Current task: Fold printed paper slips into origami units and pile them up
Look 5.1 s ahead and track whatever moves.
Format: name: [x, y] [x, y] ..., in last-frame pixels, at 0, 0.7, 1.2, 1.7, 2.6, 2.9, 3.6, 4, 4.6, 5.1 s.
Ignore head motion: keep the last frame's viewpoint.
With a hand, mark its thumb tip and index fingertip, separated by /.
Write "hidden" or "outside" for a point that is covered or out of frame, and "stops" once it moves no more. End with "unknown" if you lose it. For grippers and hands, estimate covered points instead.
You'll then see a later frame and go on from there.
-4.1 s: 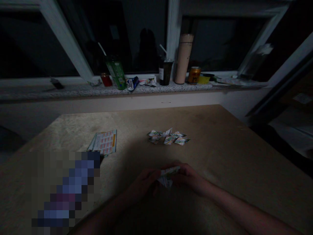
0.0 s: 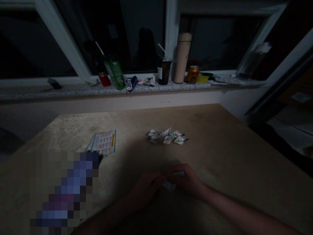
folded triangular printed paper slip: [169, 183] [167, 177] [165, 173] [168, 179] [169, 178] [167, 175] [167, 169] [172, 160] [164, 166] [164, 165]
left hand: [164, 176]/[163, 192] [162, 171]/[162, 186] [157, 165]/[160, 184] [162, 170]/[161, 188] [161, 171]/[160, 188] [159, 168]/[157, 188] [155, 165]/[157, 186] [154, 164]/[161, 171] [161, 172]/[166, 165] [159, 170]/[162, 172]
right hand: [165, 177]/[166, 181] [168, 169]/[171, 177] [172, 164]/[178, 176] [168, 170]/[167, 180] [168, 170]/[170, 180] [171, 164]/[170, 178] [176, 158]/[177, 172] [179, 156]/[181, 167] [168, 185]/[164, 177] [170, 185]/[163, 183]

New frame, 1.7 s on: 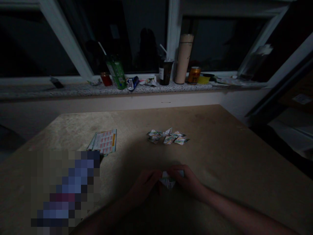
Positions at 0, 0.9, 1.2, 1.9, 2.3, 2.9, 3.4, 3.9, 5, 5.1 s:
folded triangular printed paper slip: [169, 179] [169, 178] [167, 175] [168, 169] [172, 160] [164, 167] [164, 166] [166, 170] [163, 163] [163, 161]
left hand: [162, 170]/[161, 188] [162, 171]/[161, 188] [159, 168]/[157, 188] [156, 165]/[157, 186] [155, 163]/[162, 171] [161, 172]/[166, 165] [159, 170]/[163, 172] [164, 171]/[165, 176] [167, 163]/[163, 162] [166, 161]/[163, 159]
right hand: [168, 170]/[168, 180] [168, 171]/[171, 181] [171, 164]/[170, 178] [176, 158]/[177, 172] [180, 156]/[182, 167] [168, 185]/[164, 177] [170, 185]/[163, 183] [171, 164]/[177, 173] [171, 158]/[176, 167] [171, 156]/[176, 166]

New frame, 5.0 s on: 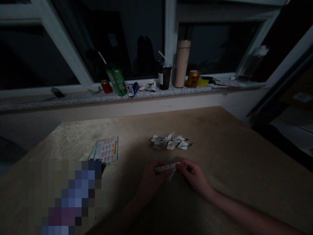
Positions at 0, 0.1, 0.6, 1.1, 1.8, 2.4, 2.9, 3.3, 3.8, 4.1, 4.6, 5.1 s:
folded triangular printed paper slip: [168, 170] [168, 169] [165, 163] [166, 166] [166, 164] [170, 164] [171, 165] [173, 166] stops
left hand: [172, 170]/[168, 169] [172, 168]/[167, 166] [168, 161]/[166, 162] [170, 165]/[167, 165] [167, 161]/[165, 160] [165, 157]/[168, 163] [164, 157]/[167, 164] [165, 158]/[169, 170] [165, 158]/[166, 169] [165, 158]/[164, 171] [162, 164]/[167, 171] [163, 163]/[166, 174]
right hand: [177, 164]/[182, 174] [176, 163]/[182, 173] [175, 165]/[171, 159] [173, 161]/[177, 171] [171, 155]/[175, 166] [174, 154]/[176, 165] [175, 154]/[176, 168] [176, 154]/[178, 169] [173, 157]/[174, 168] [170, 160]/[173, 169] stops

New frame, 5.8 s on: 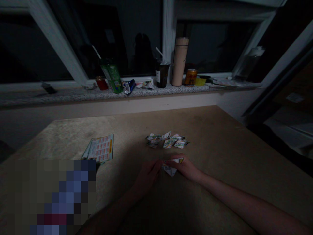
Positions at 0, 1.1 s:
right hand: [166, 162]/[169, 169] [172, 158]/[169, 168]

